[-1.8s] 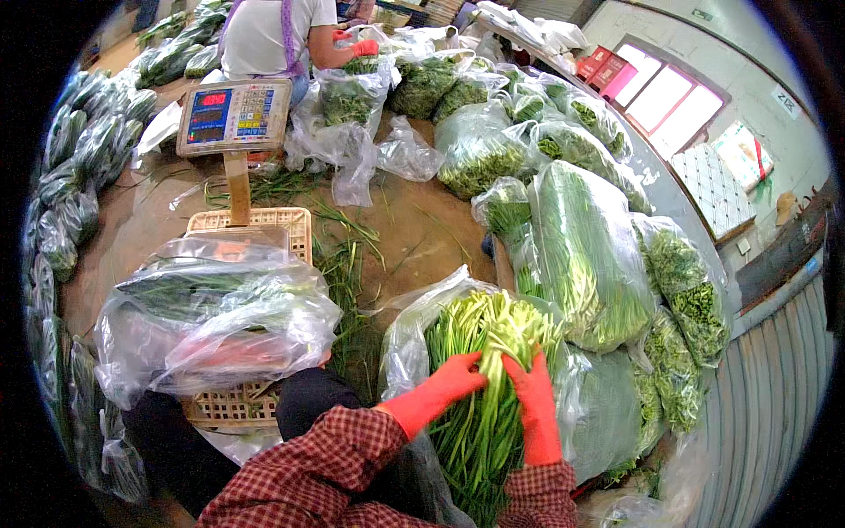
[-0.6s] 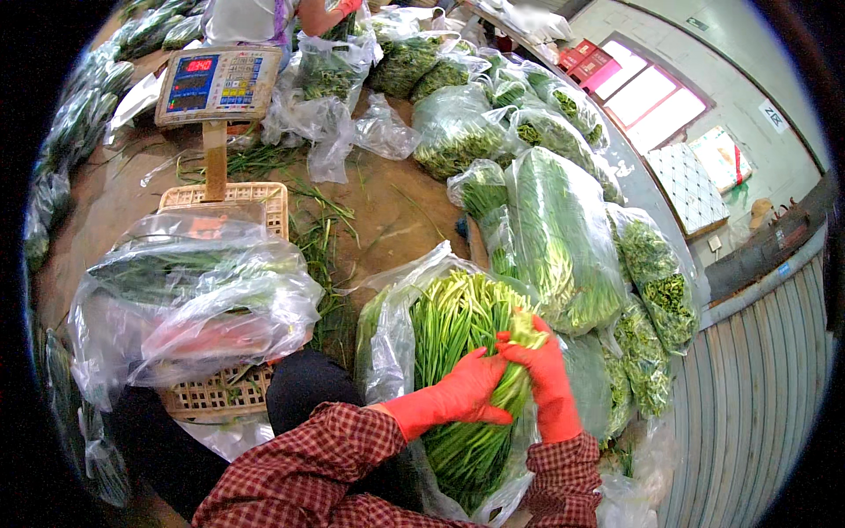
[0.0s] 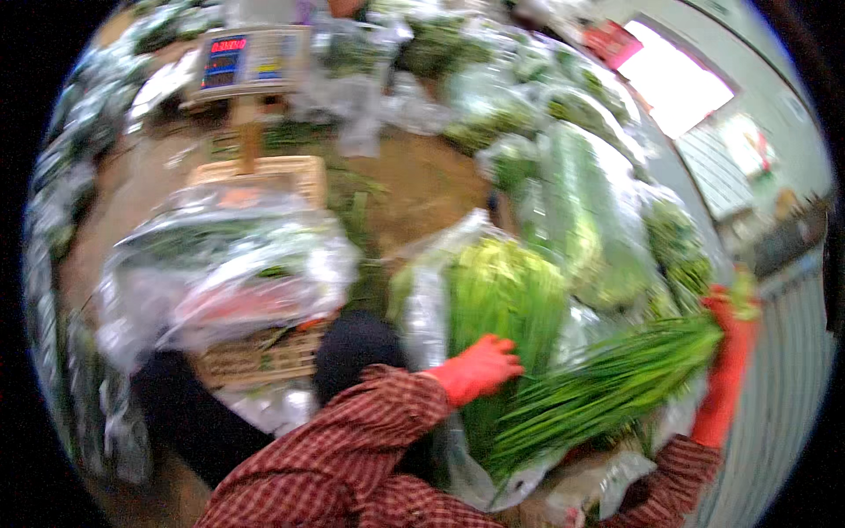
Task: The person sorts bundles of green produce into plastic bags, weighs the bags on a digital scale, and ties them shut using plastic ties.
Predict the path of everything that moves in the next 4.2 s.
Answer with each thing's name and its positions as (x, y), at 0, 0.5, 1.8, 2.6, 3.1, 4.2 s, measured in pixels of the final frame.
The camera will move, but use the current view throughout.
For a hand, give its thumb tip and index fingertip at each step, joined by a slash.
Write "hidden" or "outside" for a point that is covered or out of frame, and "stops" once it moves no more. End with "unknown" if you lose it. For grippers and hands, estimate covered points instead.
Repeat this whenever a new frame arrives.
bunch of green chives: (614, 385) outside (197, 216) (241, 240) stops
clear plastic bag of chives: (224, 271) (223, 260) (200, 210) (222, 219) (233, 229) (233, 229)
left hand: (495, 384)/(518, 369) (232, 307)/(243, 283) (90, 188)/(92, 153) (75, 204)/(83, 149) unknown

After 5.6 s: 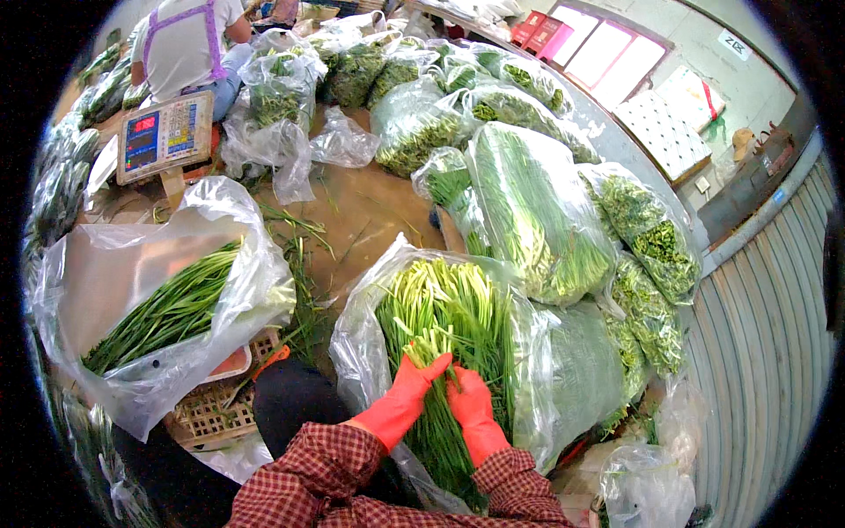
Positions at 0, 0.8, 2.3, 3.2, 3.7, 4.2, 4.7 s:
bunch of green chives: (438, 403) (438, 402) (487, 387) (499, 398) (580, 416) (164, 311) (126, 327)
clear plastic bag of chives: (165, 304) (165, 304) (165, 304) (165, 304) (165, 304) (160, 297) (151, 314)
single chive stalk: hidden hidden hidden (400, 426) (323, 480) (233, 449) (233, 449)
left hand: (446, 358)/(436, 344) (456, 383)/(460, 347) (444, 403)/(471, 424) (453, 493)/(469, 459) (257, 519)/(251, 501) (60, 341)/(44, 282) (69, 347)/(52, 307)
right hand: (447, 378)/(453, 367) (458, 379)/(467, 353) (509, 442)/(517, 422) (477, 424)/(458, 408) (561, 340)/(504, 221) (244, 287)/(233, 264) (215, 240)/(213, 209)

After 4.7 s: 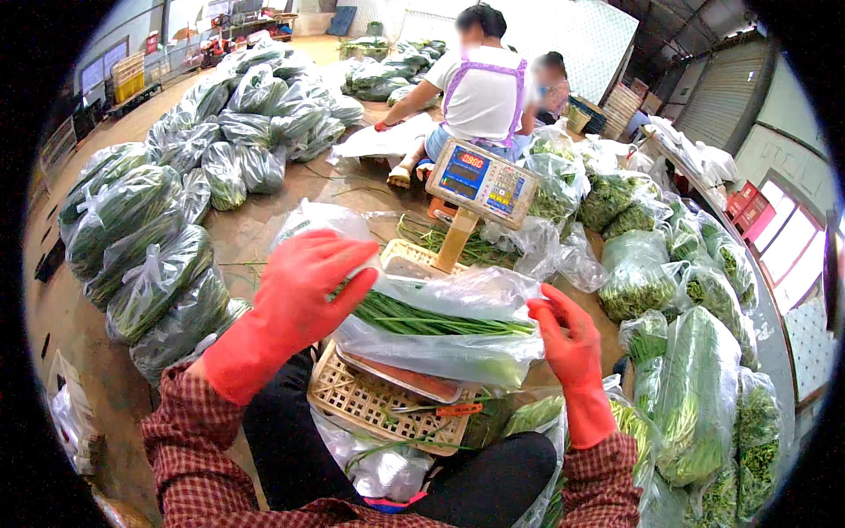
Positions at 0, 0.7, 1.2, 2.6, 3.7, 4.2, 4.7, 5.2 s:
clear plastic bag of chives: (429, 317) (425, 318) (425, 311) (424, 343) (428, 327) (416, 348) (413, 350) (417, 340)
left hand: (359, 287)/(373, 247) (334, 245)/(313, 206) (285, 181)/(321, 174) (499, 271)/(471, 254) (463, 277)/(469, 273) (420, 224)/(453, 216) (480, 319)/(498, 291) (428, 368)/(441, 358)
right hand: (539, 313)/(545, 290) (644, 391)/(628, 391) (540, 332)/(564, 305) (546, 236)/(512, 260) (501, 258)/(479, 259) (502, 306)/(493, 283) (504, 310)/(450, 307) (496, 308)/(455, 293)

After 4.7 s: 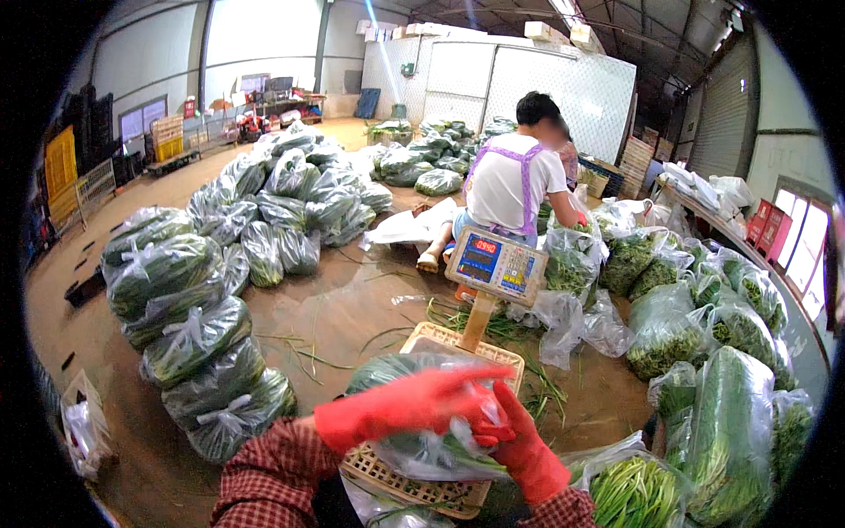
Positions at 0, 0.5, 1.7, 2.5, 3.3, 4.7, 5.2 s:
clear plastic bag of chives: (425, 420) (436, 413) (422, 415) (456, 456) hidden hidden hidden
empty clear plastic bag: hidden hidden hidden hidden hidden (406, 375) (307, 336)
single chive stalk: (416, 504) (416, 504) (416, 504) (402, 511) (394, 514) hidden hidden
left hand: (476, 389)/(496, 365) (443, 437)/(455, 428) (365, 412)/(343, 383) (445, 491)/(468, 493) (368, 370)/(376, 367) (385, 416)/(396, 409) (236, 282)/(275, 263)
right hand: (502, 381)/(456, 381) (497, 380)/(462, 369) (467, 408)/(491, 375) (444, 424)/(438, 416) (417, 484)/(424, 498) (378, 480)/(391, 442) (373, 513)/(372, 500)

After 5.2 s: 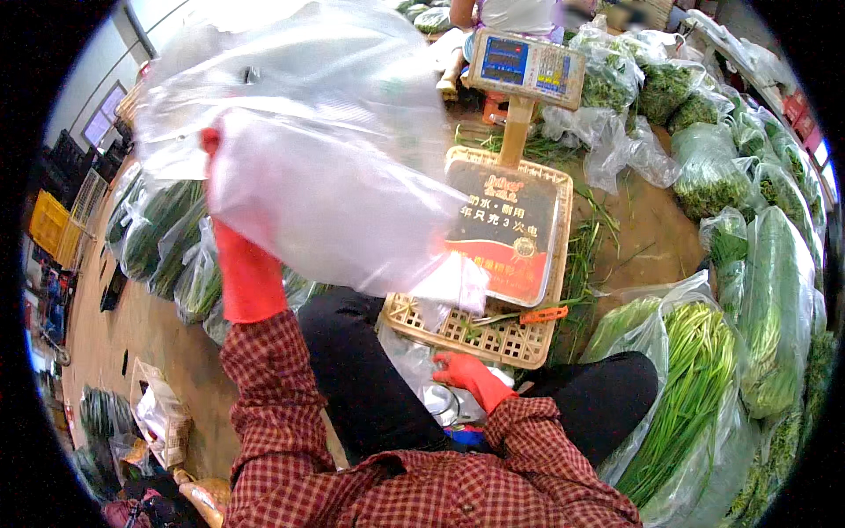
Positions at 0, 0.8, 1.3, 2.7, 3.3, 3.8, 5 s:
empty clear plastic bag: (317, 172) (491, 207) (482, 239) (452, 244) (483, 208) (443, 255) (543, 260)
left hand: (214, 143)/(256, 104) (392, 199)/(403, 213) (394, 208)/(413, 219) (370, 229)/(400, 216) (362, 230)/(385, 217) (368, 231)/(385, 221) (354, 207)/(364, 228)
right hand: (438, 373)/(435, 358) (536, 251)/(532, 219) (638, 225)/(580, 206) (503, 294)/(497, 281) (547, 267)/(526, 242) (574, 241)/(538, 253) (685, 244)/(691, 270)

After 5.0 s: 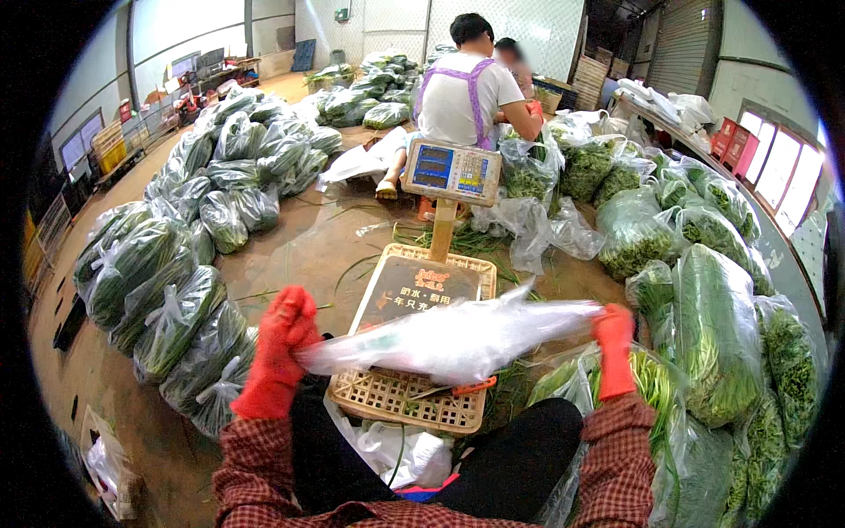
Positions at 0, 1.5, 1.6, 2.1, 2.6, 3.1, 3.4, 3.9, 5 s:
empty clear plastic bag: (456, 337) (448, 249) (455, 286) (417, 263) (427, 299) (428, 318) stops
left hand: (301, 294)/(307, 311) (333, 289)/(344, 268) (327, 269)/(329, 248) (318, 201)/(294, 162) (362, 246)/(349, 207) (373, 204)/(370, 166) (586, 394)/(592, 391) (577, 396)/(564, 392) (604, 410)/(603, 385)
right hand: (590, 304)/(600, 324) (590, 307)/(572, 275) (586, 289)/(571, 257) (529, 245)/(527, 238) (461, 331)/(449, 306) (658, 369)/(667, 357) (593, 435)/(634, 424) (592, 448)/(643, 426) (609, 405)/(640, 375)

